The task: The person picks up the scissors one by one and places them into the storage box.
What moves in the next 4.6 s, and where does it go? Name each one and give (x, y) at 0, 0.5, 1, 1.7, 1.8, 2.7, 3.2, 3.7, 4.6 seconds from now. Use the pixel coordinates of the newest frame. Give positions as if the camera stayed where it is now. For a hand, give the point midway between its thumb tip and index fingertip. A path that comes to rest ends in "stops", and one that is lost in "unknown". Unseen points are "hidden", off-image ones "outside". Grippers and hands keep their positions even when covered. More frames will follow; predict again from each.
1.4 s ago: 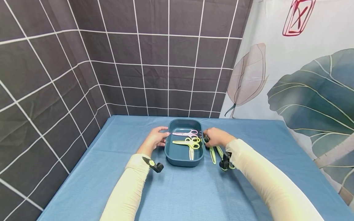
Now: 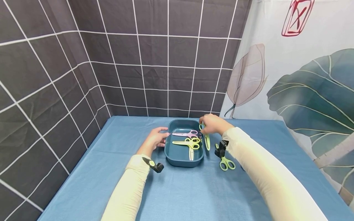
light green scissors: (206, 136) (197, 136) (189, 140) (184, 147) (184, 147) (184, 148) (178, 148) stops
right hand: (203, 128) (194, 127) (186, 131) (181, 138) (181, 139) (181, 141) (187, 133) (201, 127) (213, 139)

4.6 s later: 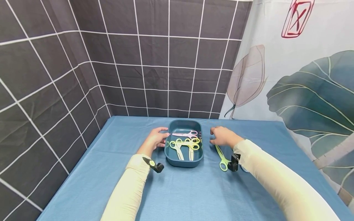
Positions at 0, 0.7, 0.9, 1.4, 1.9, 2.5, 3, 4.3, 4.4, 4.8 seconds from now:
light green scissors: (223, 158) (223, 158) (223, 158) (225, 160) (225, 160) (225, 160) (224, 157) (213, 140) (211, 139) (202, 138)
right hand: (213, 139) (216, 148) (216, 149) (217, 152) (218, 154) (218, 154) (216, 151) (204, 133) (202, 132) (193, 129)

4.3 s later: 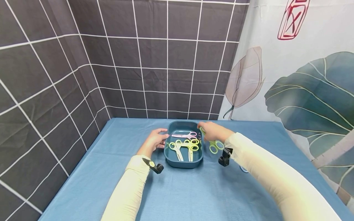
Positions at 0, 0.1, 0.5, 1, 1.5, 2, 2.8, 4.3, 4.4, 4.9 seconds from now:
light green scissors: (212, 141) (210, 139) (201, 138) (191, 142) (190, 147) (189, 151) stops
right hand: (203, 134) (201, 133) (192, 130) (184, 133) (183, 138) (183, 141) (185, 136) (231, 149) (233, 151) (236, 161)

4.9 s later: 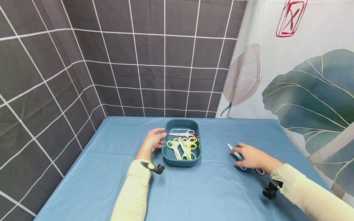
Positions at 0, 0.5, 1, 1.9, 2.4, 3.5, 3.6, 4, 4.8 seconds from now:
light blue scissors: (239, 157) (240, 158) (239, 157) (238, 156) (236, 153) (216, 132) (212, 131) (200, 127) (184, 135)
right hand: (234, 159) (238, 166) (237, 163) (237, 162) (236, 159) (216, 138) (213, 136) (201, 132) (186, 141)

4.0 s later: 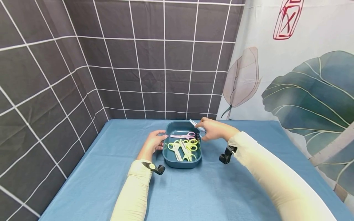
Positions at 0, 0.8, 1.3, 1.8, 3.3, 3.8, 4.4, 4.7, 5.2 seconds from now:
light blue scissors: (200, 128) (185, 137) (183, 140) (183, 140) (185, 141) stops
right hand: (201, 134) (186, 142) (186, 146) (184, 147) (227, 141) (240, 150) (252, 163) (256, 168) (258, 170)

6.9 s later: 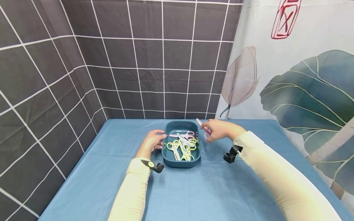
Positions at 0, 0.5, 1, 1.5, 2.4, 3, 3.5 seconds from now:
pink scissors: (206, 130) (188, 132) (177, 138) (175, 141) stops
right hand: (206, 135) (188, 139) (180, 146) (179, 150) (178, 137) (201, 131) (201, 131)

